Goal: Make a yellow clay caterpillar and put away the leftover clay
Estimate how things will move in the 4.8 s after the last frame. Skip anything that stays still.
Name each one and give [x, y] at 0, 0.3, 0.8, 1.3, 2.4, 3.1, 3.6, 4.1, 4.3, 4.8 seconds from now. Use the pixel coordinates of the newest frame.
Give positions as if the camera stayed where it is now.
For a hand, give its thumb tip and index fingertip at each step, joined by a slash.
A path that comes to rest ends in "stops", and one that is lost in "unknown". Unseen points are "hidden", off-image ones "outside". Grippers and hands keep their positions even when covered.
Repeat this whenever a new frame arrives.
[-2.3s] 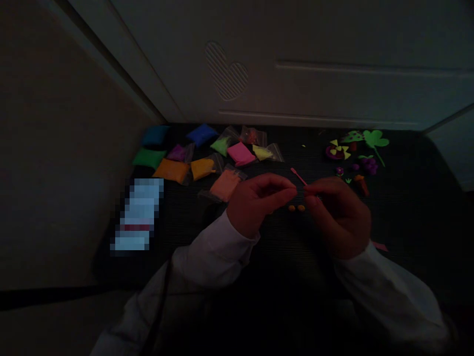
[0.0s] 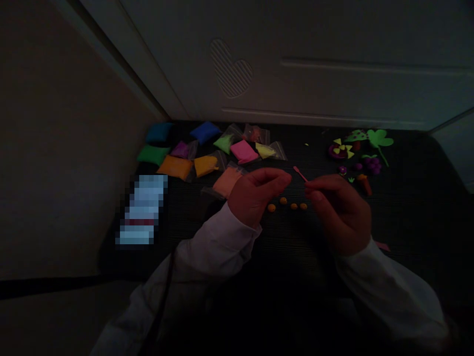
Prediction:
left hand: [290, 177]/[286, 179] [282, 165]/[280, 184] [287, 171]/[287, 191] [302, 188]/[302, 200] [307, 198]/[307, 194] [307, 199]/[306, 194] [304, 197]/[304, 194] [306, 199]/[304, 195] [305, 196]/[303, 196] [303, 195]/[300, 195]
right hand: [312, 197]/[306, 187] [312, 196]/[306, 187] [309, 198]/[305, 188] [301, 202]/[300, 197] [309, 204]/[313, 196] [307, 205]/[310, 196] [306, 205]/[306, 193] [308, 203]/[307, 195] [306, 204]/[305, 192] [306, 203]/[303, 194]

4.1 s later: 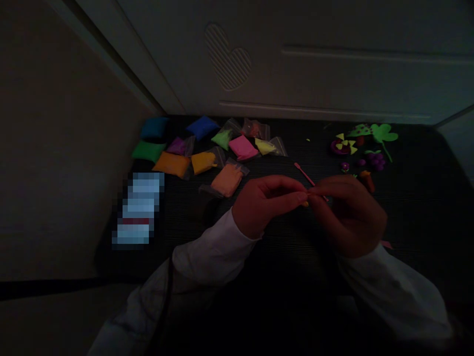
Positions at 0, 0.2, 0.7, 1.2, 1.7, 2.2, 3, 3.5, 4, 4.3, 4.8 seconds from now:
tiny peach clay piece: [307, 194] [306, 193] [304, 192] [293, 180] [255, 203] hidden hidden hidden hidden hidden [256, 208]
left hand: [309, 197]/[307, 194] [308, 195]/[305, 194] [305, 194]/[303, 194] [294, 180]/[291, 180] [252, 204]/[252, 201] [258, 212]/[255, 208] [252, 205]/[250, 195] [250, 204]/[252, 200] [252, 206]/[248, 204] [251, 205]/[249, 191] [255, 208]/[248, 208]
right hand: [310, 202]/[310, 194] [308, 203]/[307, 190] [308, 201]/[306, 193] [315, 199]/[313, 191] [312, 202]/[311, 198] [313, 200]/[311, 196] [316, 199]/[315, 195] [315, 200]/[314, 194] [316, 198]/[314, 194] [314, 198]/[314, 194] [325, 192]/[325, 188]

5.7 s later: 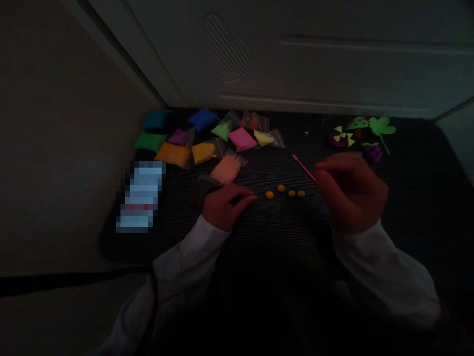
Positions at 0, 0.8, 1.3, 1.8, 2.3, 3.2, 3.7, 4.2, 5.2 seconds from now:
left hand: [255, 198]/[252, 196] [252, 196]/[253, 187] [253, 196]/[253, 192] [253, 196]/[253, 193] [254, 195]/[254, 187] [268, 156]/[274, 148] [276, 168]/[284, 160] [277, 171]/[285, 161] [279, 172]/[286, 161]
right hand: [318, 176]/[316, 168] [315, 175]/[313, 168] [314, 175]/[312, 169] [312, 176]/[311, 169] [313, 177]/[311, 170] [320, 179]/[315, 184] [319, 179]/[313, 184] [320, 177]/[315, 184] [312, 177]/[309, 178]

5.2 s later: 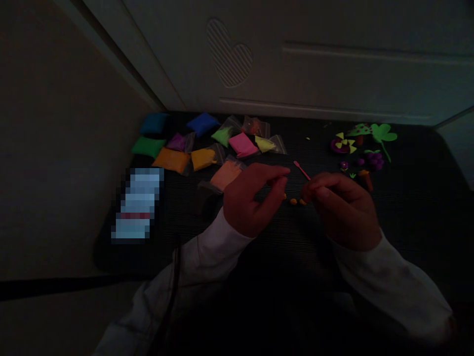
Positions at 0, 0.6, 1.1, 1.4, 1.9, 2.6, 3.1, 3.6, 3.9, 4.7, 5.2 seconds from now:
left hand: [282, 185]/[290, 173] [302, 202]/[307, 192] [296, 196]/[303, 193] [297, 200]/[304, 197] [298, 201]/[305, 198] [300, 205]/[312, 195] [299, 205]/[314, 195] [299, 203]/[310, 196] [299, 201]/[307, 196] stops
right hand: [317, 191]/[314, 192] [306, 195]/[304, 201] [309, 194]/[302, 193] [310, 197]/[307, 192] [307, 203]/[306, 194] [307, 201]/[309, 192] [307, 200]/[309, 192] [305, 202]/[308, 193] stops

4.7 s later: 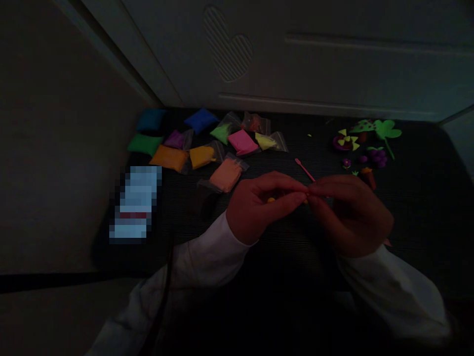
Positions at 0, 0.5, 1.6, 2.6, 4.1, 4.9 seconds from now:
yellow clay caterpillar head: [271, 200] [271, 200] [271, 200] hidden [331, 286] [323, 311]
left hand: [303, 200]/[310, 193] [304, 197]/[310, 192] [303, 198]/[307, 194] [291, 195]/[293, 183] [329, 308]/[354, 272] [329, 335]/[353, 303]
right hand: [308, 201]/[309, 191] [307, 202]/[310, 189] [307, 202]/[307, 191] [310, 197]/[309, 191] [353, 301]/[357, 317] [346, 321]/[344, 328]

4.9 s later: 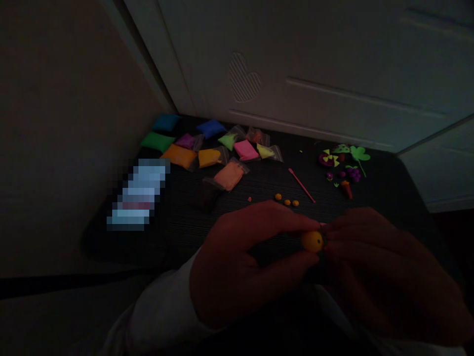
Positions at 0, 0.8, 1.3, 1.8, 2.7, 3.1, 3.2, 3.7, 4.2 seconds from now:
left hand: [315, 262]/[329, 232] [315, 259]/[324, 231] [313, 256]/[326, 227] [311, 253]/[327, 228] [315, 259]/[329, 230] [315, 258]/[331, 232] [315, 260]/[331, 233] [312, 262]/[323, 234] [312, 269]/[324, 237]
right hand: [327, 263]/[324, 253] [329, 259]/[327, 251] [329, 258]/[328, 248] [328, 254]/[326, 243] [325, 258]/[319, 249] [324, 260]/[316, 252] [323, 262]/[317, 253] [321, 266]/[320, 253] [323, 271]/[320, 257]

